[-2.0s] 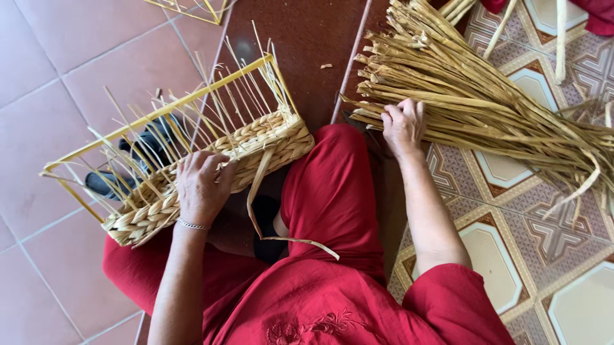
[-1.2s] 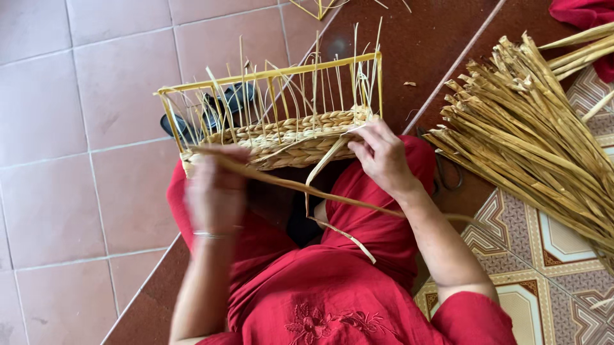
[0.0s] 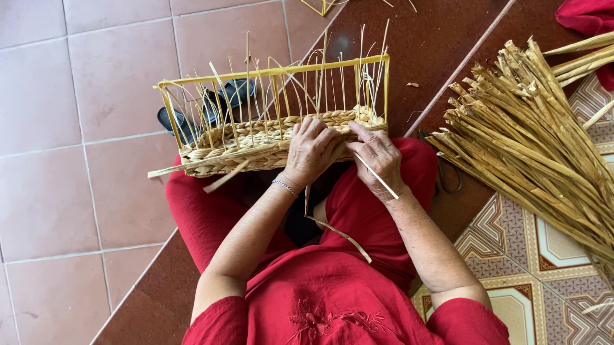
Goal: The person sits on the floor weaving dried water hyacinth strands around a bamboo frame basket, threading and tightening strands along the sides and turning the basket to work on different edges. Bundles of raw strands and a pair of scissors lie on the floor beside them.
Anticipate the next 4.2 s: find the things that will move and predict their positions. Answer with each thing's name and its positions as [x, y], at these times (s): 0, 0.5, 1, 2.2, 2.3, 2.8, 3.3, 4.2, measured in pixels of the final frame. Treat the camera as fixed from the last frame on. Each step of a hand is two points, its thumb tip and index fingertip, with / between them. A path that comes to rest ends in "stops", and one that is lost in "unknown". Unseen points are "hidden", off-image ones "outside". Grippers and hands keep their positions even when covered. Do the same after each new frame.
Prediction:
woven basket with yellow frame: [278, 120] [277, 121] [278, 119] [278, 116] [278, 116] [278, 116] [278, 117] [287, 109]
dried water hyacinth strand: [249, 153] [232, 157] [224, 160] [221, 176] [217, 176] [211, 173] [214, 171] [248, 79]
left hand: [344, 143]/[336, 136] [325, 172]/[333, 142] [302, 136]/[303, 124] [296, 144]/[291, 119] [285, 142]/[280, 130] [272, 148]/[271, 143] [277, 164]/[280, 154] [326, 94]/[318, 93]
right hand: [353, 147]/[352, 145] [344, 123]/[350, 108] [333, 140]/[330, 129] [332, 139]/[329, 130] [325, 138]/[329, 129] [326, 119]/[335, 113] [324, 132]/[317, 127] [326, 123]/[322, 116]

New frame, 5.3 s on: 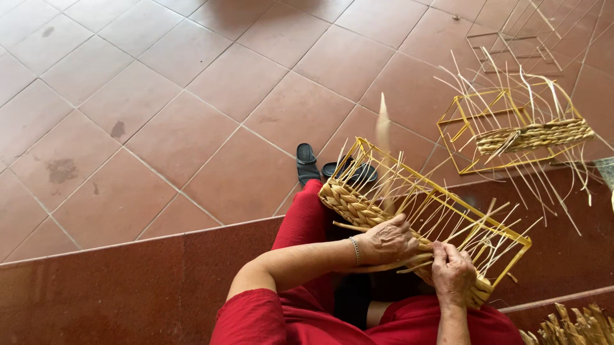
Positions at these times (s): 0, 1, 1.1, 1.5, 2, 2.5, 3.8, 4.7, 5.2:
woven basket with yellow frame: [420, 228] [409, 207] [410, 211] [424, 232] [408, 231] [410, 230] [405, 230] [406, 229] [396, 230]
dried water hyacinth strand: [386, 177] [381, 264] [383, 269] [379, 274] [388, 276] [362, 232] [292, 251] [329, 258] [287, 255]
left hand: [406, 247]/[407, 240] [342, 204]/[334, 201] [342, 208]/[333, 204] [323, 214]/[310, 214] [367, 286]/[367, 265] [354, 223]/[350, 211] [377, 253]/[387, 236] [342, 231]/[334, 228] [358, 273]/[365, 258]
right hand: [434, 244]/[439, 250] [436, 213]/[440, 216] [435, 215]/[439, 217] [446, 250]/[449, 250] [430, 253]/[427, 251] [423, 268]/[426, 255] [417, 259]/[415, 258] [415, 248]/[419, 244] [495, 309]/[496, 308]

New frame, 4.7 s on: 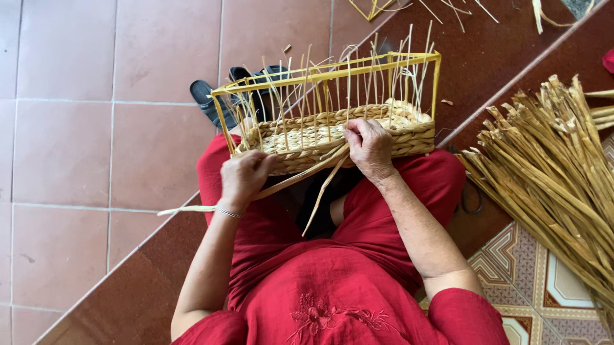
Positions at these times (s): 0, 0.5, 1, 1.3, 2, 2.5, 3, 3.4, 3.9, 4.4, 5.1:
woven basket with yellow frame: [328, 117] [315, 125] [318, 126] [332, 124] [337, 114] [335, 111] [336, 114] [336, 114] [338, 113] stops
dried water hyacinth strand: [273, 189] [224, 217] [228, 217] [268, 202] [271, 187] [287, 181] [259, 196] [259, 196] [244, 194] [290, 82] [342, 53]
dried water hyacinth strand: hidden hidden [503, 204] [473, 229] [184, 181] [191, 171] [237, 162] [247, 161] [244, 165] [241, 167] [246, 179]
left hand: [272, 157]/[263, 158] [304, 187]/[302, 171] [302, 181]/[305, 169] [349, 185]/[355, 174] unknown
right hand: [345, 129]/[347, 124] [432, 143]/[432, 142] [483, 170]/[487, 171] [416, 179]/[419, 177] [369, 137]/[369, 124] [360, 133]/[364, 131] [365, 147]/[366, 143] [360, 128]/[364, 126] [354, 125]/[346, 123] [347, 127]/[352, 123] [347, 127]/[340, 120]

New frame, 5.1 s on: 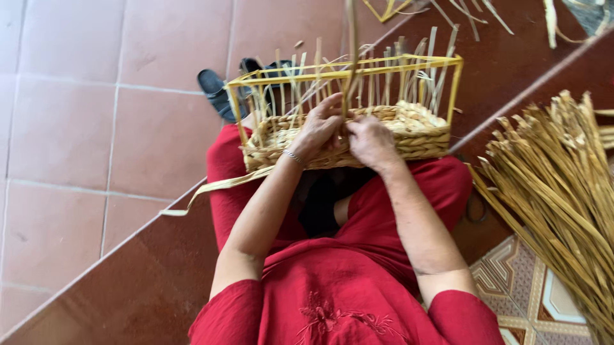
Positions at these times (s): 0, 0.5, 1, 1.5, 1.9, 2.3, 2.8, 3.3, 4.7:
dried water hyacinth strand: [353, 58] [359, 65] [377, 73] [338, 95] [317, 104] [301, 112] [227, 119] [233, 156] [228, 170]
dried water hyacinth strand: [245, 178] [236, 186] [245, 188] [234, 207] [231, 218] [275, 192] [276, 190] [288, 180] [245, 70]
left hand: [345, 114]/[343, 91] [331, 122]/[331, 108] [326, 127]/[324, 125] [308, 138]/[308, 143] [276, 147]/[284, 148] [255, 144]/[261, 145] [203, 151]/[214, 156] [268, 189]/[261, 178] [329, 119]/[324, 130]
right hand: [352, 133]/[345, 125] [346, 122]/[351, 117] [337, 124]/[346, 104] [336, 131]/[347, 124] [336, 125]/[345, 115] [330, 131]/[345, 113] [335, 123]/[346, 113] [345, 128]/[345, 120] [346, 137]/[343, 127]

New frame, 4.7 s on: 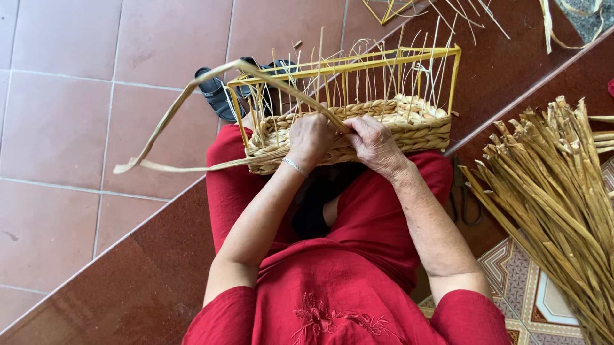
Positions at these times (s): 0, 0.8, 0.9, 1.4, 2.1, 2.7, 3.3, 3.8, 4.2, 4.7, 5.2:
dried water hyacinth strand: [245, 65] [245, 137] [245, 138] [239, 195] [230, 199] [198, 182] [222, 169] [231, 224] [274, 203] [268, 200] [219, 195]
left hand: [328, 118]/[323, 129] [318, 156]/[321, 139] [300, 149]/[300, 128] [290, 167]/[292, 169] [282, 172]/[281, 170] [264, 149]/[259, 139] [322, 118]/[319, 110] [323, 170]/[324, 160] [282, 154]/[283, 145] [263, 156]/[255, 154] [275, 173]/[275, 169]
right hand: [346, 135]/[343, 126] [339, 137]/[333, 135] [336, 141]/[334, 137] [333, 128]/[340, 131] [329, 131]/[326, 126] [326, 144]/[320, 133] [331, 134]/[328, 125] [322, 134]/[323, 130] [321, 138]/[326, 136] [321, 129]/[326, 112] [322, 135]/[313, 127]

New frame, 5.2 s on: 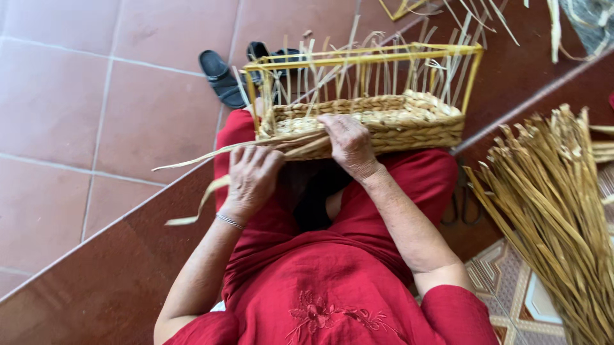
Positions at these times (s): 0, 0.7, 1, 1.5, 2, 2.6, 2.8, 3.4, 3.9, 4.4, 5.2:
dried water hyacinth strand: [221, 182] [256, 123] [243, 110] [240, 115] [228, 130] [208, 166] [200, 168] [180, 175] [180, 170] stops
left hand: [279, 163]/[280, 158] [296, 152]/[306, 146] [312, 123]/[308, 124] [318, 161]/[319, 151] [259, 149]/[259, 146] [268, 138]/[252, 120] [269, 137]/[254, 121] [269, 136]/[253, 119] [274, 126]/[261, 113] [283, 75]/[280, 77] [285, 69]/[279, 72]
right hand: [330, 127]/[322, 118] [326, 133]/[324, 125] [326, 131]/[325, 123] [317, 126]/[318, 123] [315, 125]/[323, 128] [307, 116]/[311, 102] [298, 104]/[298, 101] [292, 63]/[293, 57] [294, 48]/[295, 51] [301, 33]/[295, 39] [306, 66]/[308, 71]

